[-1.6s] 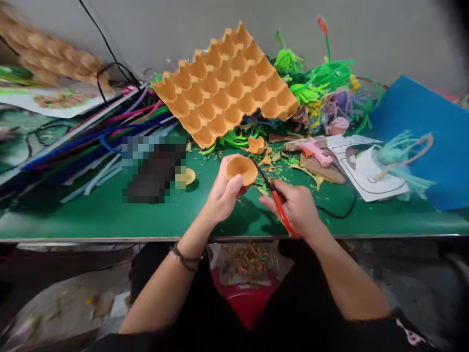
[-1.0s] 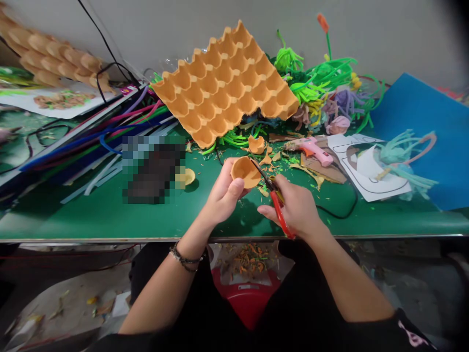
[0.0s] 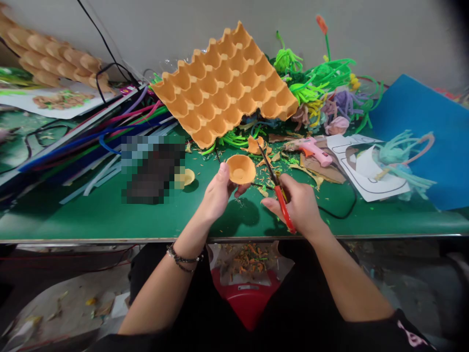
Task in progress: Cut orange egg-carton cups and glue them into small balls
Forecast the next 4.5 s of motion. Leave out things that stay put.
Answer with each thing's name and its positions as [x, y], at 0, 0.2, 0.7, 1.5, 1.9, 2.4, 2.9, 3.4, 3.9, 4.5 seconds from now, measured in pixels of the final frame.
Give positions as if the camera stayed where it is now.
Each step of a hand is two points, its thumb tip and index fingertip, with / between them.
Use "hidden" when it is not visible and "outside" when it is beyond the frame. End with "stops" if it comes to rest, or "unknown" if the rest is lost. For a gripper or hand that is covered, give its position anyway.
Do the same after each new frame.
red and yellow handled scissors: [277, 187] [278, 183] [273, 182] [269, 190] [284, 177] [273, 190] [286, 183] [275, 191] [277, 191] [280, 188]
round orange egg-carton cup: [240, 170] [237, 159] [240, 162] [243, 165] [241, 163] [245, 166] [247, 168] [248, 170] [250, 172] [255, 173]
left hand: [226, 159]/[249, 175] [231, 158]/[242, 163] [256, 171]/[242, 156] [260, 176]/[244, 156] [258, 174]/[244, 155] [260, 178]/[249, 154] [264, 180]/[251, 156] [266, 183]/[254, 157] [269, 184]/[255, 159] [271, 188]/[263, 162]
right hand: [257, 197]/[284, 195] [256, 200]/[278, 197] [252, 202]/[274, 189] [251, 206]/[272, 197] [262, 193]/[278, 191] [253, 207]/[276, 196] [266, 192]/[294, 195] [255, 205]/[280, 193] [260, 196]/[282, 199] [258, 201]/[284, 190]

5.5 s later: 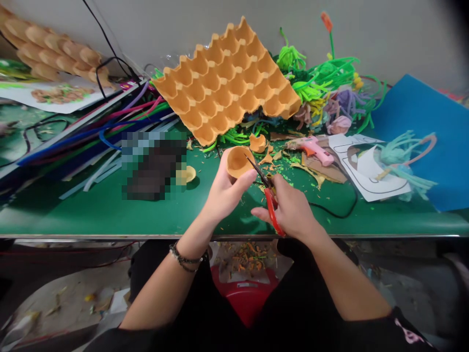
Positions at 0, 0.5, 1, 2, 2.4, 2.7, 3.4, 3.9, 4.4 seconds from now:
red and yellow handled scissors: [267, 189] [273, 185] [268, 190] [277, 181] [270, 189] [271, 189] [271, 188] [274, 189] [284, 177]
left hand: [255, 168]/[249, 158] [254, 165]/[250, 149] [264, 175]/[243, 155] [264, 172]/[251, 165] [264, 173]/[249, 165] [265, 174]/[254, 167] [252, 165]/[255, 173] [254, 166]/[256, 180] [260, 164]/[253, 170]
right hand: [245, 206]/[271, 194] [252, 200]/[275, 191] [246, 206]/[271, 196] [259, 193]/[282, 195] [247, 209]/[271, 193] [251, 209]/[273, 198] [250, 209]/[275, 191] [253, 201]/[284, 198] [261, 195]/[283, 187]

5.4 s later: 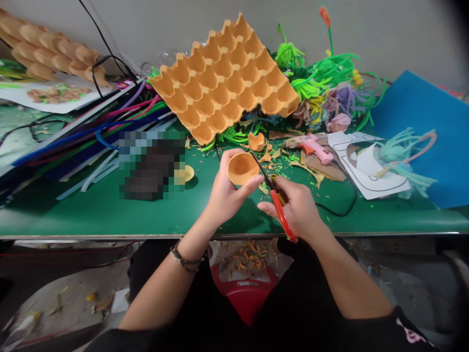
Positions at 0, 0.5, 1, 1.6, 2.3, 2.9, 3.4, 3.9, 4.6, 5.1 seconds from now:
red and yellow handled scissors: [273, 191] [280, 172] [294, 165] [284, 170] [278, 178] [277, 180] [278, 183] [278, 181] [274, 167] [317, 159]
round orange egg-carton cup: [243, 169] [239, 165] [234, 175] [224, 168] stops
left hand: [262, 176]/[246, 158] [250, 162]/[244, 174] [248, 171]/[235, 156] [270, 185]/[273, 180] [269, 184]/[258, 187] [254, 178]/[245, 184] [261, 181]/[251, 188] [263, 179]/[253, 185] [272, 175]/[271, 189] [229, 180]/[238, 154]
right hand: [252, 202]/[275, 197] [263, 185]/[274, 187] [294, 163]/[280, 173] [292, 171]/[263, 177] [270, 175]/[272, 178] [282, 164]/[278, 171] [278, 168]/[269, 155] [282, 166]/[266, 155] [273, 180]/[271, 169] [317, 164]/[303, 165]

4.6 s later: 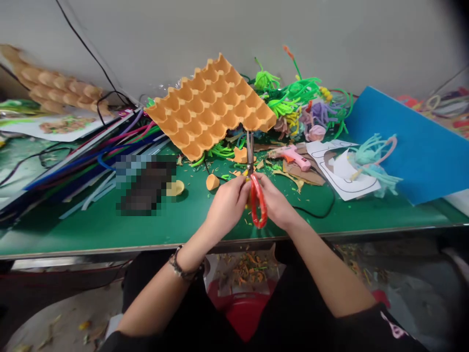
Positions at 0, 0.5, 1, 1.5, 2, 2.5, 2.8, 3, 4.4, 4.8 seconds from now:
red and yellow handled scissors: [251, 177] [283, 167] [285, 172] [275, 178] [255, 189] [256, 191] [256, 190] [258, 184] [257, 186] [250, 194]
round orange egg-carton cup: [213, 182] [213, 182] [219, 177] [229, 171] [231, 175] [232, 176] [230, 176] [229, 173] [214, 165] [220, 170]
left hand: [251, 184]/[251, 197] [217, 191]/[224, 168] [231, 184]/[221, 170] [220, 159]/[235, 166] [222, 164]/[238, 171] [226, 174]/[235, 168] [224, 172]/[234, 169] [223, 170]/[234, 170] [216, 169]/[221, 157] [229, 179]/[220, 151]
right hand: [251, 188]/[250, 179] [282, 172]/[273, 173] [280, 177]/[272, 177] [276, 179]/[263, 184] [247, 200]/[252, 188] [243, 197]/[264, 198] [242, 195]/[266, 201] [242, 196]/[263, 194] [240, 198]/[254, 191] [235, 205]/[249, 196]

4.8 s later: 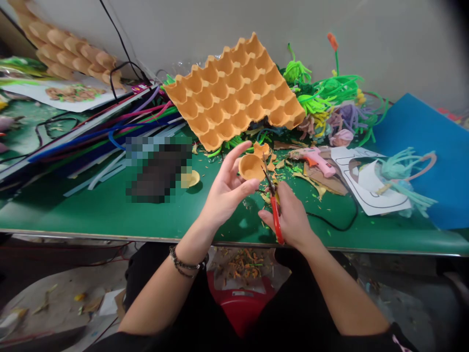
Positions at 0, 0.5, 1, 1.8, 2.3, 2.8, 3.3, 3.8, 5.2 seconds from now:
red and yellow handled scissors: [273, 197] [277, 192] [277, 197] [278, 198] [284, 193] [287, 198] [287, 198] [289, 191] [286, 193]
round orange egg-carton cup: [252, 168] [248, 162] [260, 177] [260, 180] [263, 176] [268, 180] [266, 177] [267, 176] [264, 172]
left hand: [262, 180]/[251, 146] [253, 173]/[249, 145] [273, 194]/[259, 163] [279, 198]/[261, 167] [280, 195]/[259, 161] [282, 201]/[267, 169] [279, 197]/[264, 167] [276, 198]/[269, 168] [261, 186]/[267, 150]
right hand: [256, 206]/[270, 198] [261, 205]/[268, 197] [257, 206]/[276, 201] [263, 203]/[277, 208] [262, 211]/[279, 197] [268, 204]/[287, 206] [270, 198]/[288, 210] [270, 207]/[277, 208] [269, 207]/[284, 210]

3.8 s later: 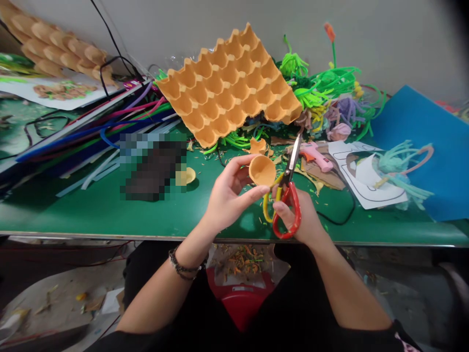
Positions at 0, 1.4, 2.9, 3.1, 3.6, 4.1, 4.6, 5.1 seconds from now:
red and yellow handled scissors: [286, 186] [282, 188] [279, 190] [281, 192] [280, 192] [288, 182] [298, 177] [306, 175]
round orange egg-carton cup: [262, 171] [259, 166] [259, 168] [261, 173] [257, 171] [211, 165] [206, 171] [206, 171]
jagged orange egg-carton cup: [257, 146] [257, 146] [257, 146] [257, 146] [257, 146] [257, 146] [257, 146] [270, 150]
left hand: [272, 193]/[265, 162] [256, 181]/[262, 144] [253, 173]/[253, 159] [256, 179]/[257, 168] [250, 170]/[256, 167] [209, 170]/[216, 158] [222, 152]/[221, 136] [256, 154]/[257, 152]
right hand: [266, 202]/[274, 204] [265, 202]/[281, 205] [258, 203]/[280, 195] [261, 202]/[285, 198] [260, 200]/[284, 201] [274, 181]/[294, 196] [286, 178]/[301, 193] [292, 175]/[308, 191]

